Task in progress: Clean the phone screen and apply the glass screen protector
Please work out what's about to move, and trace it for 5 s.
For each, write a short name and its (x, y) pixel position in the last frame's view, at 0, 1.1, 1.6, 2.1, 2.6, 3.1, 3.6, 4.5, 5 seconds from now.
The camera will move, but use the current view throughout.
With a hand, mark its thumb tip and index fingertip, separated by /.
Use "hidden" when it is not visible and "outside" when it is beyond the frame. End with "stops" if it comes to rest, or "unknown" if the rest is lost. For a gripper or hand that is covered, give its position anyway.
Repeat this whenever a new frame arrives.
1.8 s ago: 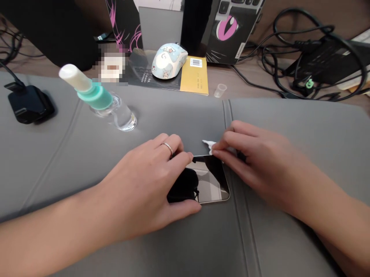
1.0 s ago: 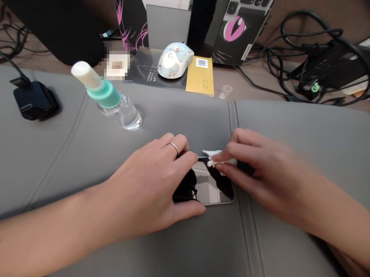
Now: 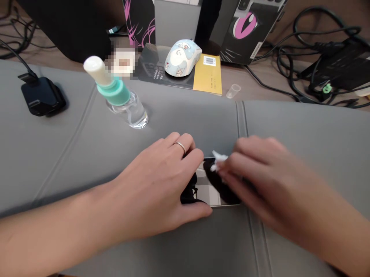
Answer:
crumpled white tissue: (219, 161) (255, 138) (244, 149) (229, 151) (215, 153) (205, 151) (200, 152) (203, 144) (196, 163)
left hand: (204, 196)/(195, 169) (205, 195)/(198, 169) (195, 157)/(194, 163) (166, 181)/(171, 189) (185, 203)/(189, 173) (179, 198)/(185, 169) (179, 199)/(187, 164) (180, 207)/(186, 158) (170, 217)/(164, 167)
right hand: (225, 169)/(232, 185) (256, 132)/(255, 135) (241, 148)/(238, 150) unknown

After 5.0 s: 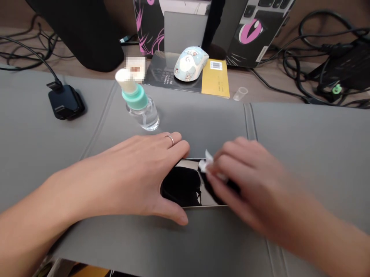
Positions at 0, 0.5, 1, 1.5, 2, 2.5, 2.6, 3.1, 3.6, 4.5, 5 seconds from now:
crumpled white tissue: (207, 163) (205, 166) (204, 159) (200, 155) (200, 157) (192, 167) (192, 166) (197, 154) (181, 161) (172, 174) (171, 170)
left hand: (184, 216)/(176, 167) (178, 207)/(175, 170) (179, 200)/(174, 171) (180, 199)/(172, 171) (179, 200)/(172, 171) (180, 201)/(172, 171) (180, 201)/(172, 171) (180, 202)/(175, 171) (162, 206)/(150, 174) (165, 201)/(150, 173) (162, 199)/(151, 174)
right hand: (214, 165)/(222, 181) (214, 166)/(222, 182) (204, 168)/(212, 182) (200, 171)/(208, 184) (200, 169)/(207, 183) (199, 169)/(206, 182) (198, 171)/(204, 184) (197, 167)/(202, 179) (189, 172)/(196, 185) (182, 172)/(189, 184) (179, 178)/(183, 189)

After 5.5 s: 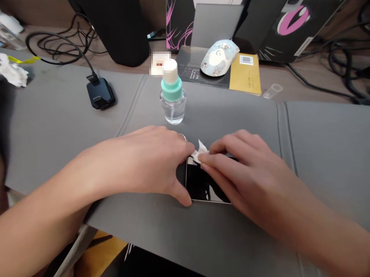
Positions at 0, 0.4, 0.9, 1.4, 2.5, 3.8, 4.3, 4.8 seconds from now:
crumpled white tissue: (200, 152) (196, 163) (201, 164) (202, 177) (201, 197) (187, 196) (200, 184) (197, 171)
left hand: (188, 194)/(175, 169) (188, 196)/(173, 169) (187, 205)/(176, 169) (183, 202)/(175, 168) (186, 203)/(175, 167) (184, 202)/(173, 167) (184, 202)/(171, 167) (188, 196)/(172, 168)
right hand: (203, 175)/(202, 182) (203, 175)/(204, 183) (202, 182)/(207, 192) (194, 186)/(205, 192) (218, 198)/(221, 211) (205, 199)/(197, 208) (207, 177)/(203, 185) (207, 171)/(191, 173)

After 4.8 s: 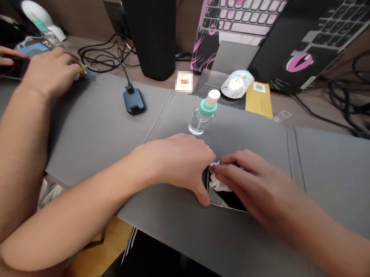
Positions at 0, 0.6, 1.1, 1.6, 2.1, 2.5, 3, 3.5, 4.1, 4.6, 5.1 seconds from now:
crumpled white tissue: (219, 180) (208, 200) (260, 199) (301, 190) (261, 206) (262, 196) (271, 180) (258, 210) (265, 200) (281, 221) (269, 235)
left hand: (209, 202)/(194, 175) (207, 198)/(196, 176) (205, 199)/(193, 170) (233, 217)/(228, 174) (226, 209)/(241, 177) (223, 206)/(242, 178) (220, 200)/(247, 176) (219, 202)/(251, 175) (219, 201)/(250, 175) stops
right hand: (227, 180)/(213, 181) (217, 180)/(211, 188) (282, 198)/(259, 195) (318, 198)/(295, 185) (284, 206)/(267, 216) (283, 196)/(274, 209) (285, 182)/(278, 190) (277, 202)/(284, 219) (280, 194)/(290, 211) (300, 211)/(309, 235) (289, 226)/(310, 258)

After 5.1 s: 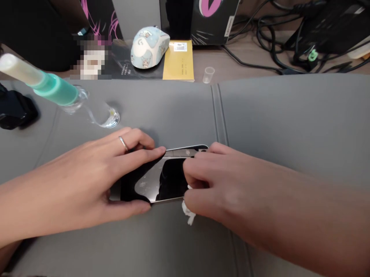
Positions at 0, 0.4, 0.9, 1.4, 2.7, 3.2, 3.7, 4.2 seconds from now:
crumpled white tissue: (189, 210) (181, 166) (183, 161) (183, 161) (195, 139) (197, 156) (199, 148) (197, 152)
left hand: (142, 193)/(168, 154) (143, 187)/(169, 155) (143, 185)/(166, 155) (144, 186)/(168, 153) (142, 186)/(169, 148) (142, 186)/(170, 147) (141, 188)/(169, 148) (144, 187)/(170, 146)
right hand: (209, 192)/(218, 223) (193, 164)/(191, 178) unknown

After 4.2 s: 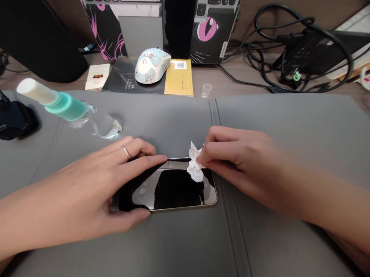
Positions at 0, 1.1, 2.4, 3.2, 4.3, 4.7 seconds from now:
crumpled white tissue: (195, 163) (204, 144) (194, 197) (195, 165) (144, 207) (154, 205)
left hand: (144, 199)/(170, 158) (144, 200)/(169, 155) (141, 205)/(147, 165) (134, 211)/(128, 155) (122, 206)/(123, 177) (127, 209)/(128, 178)
right hand: (205, 156)/(205, 169) (212, 143)/(208, 147) (203, 193)/(202, 205) (187, 204)/(189, 166) (150, 242)/(140, 206) unknown

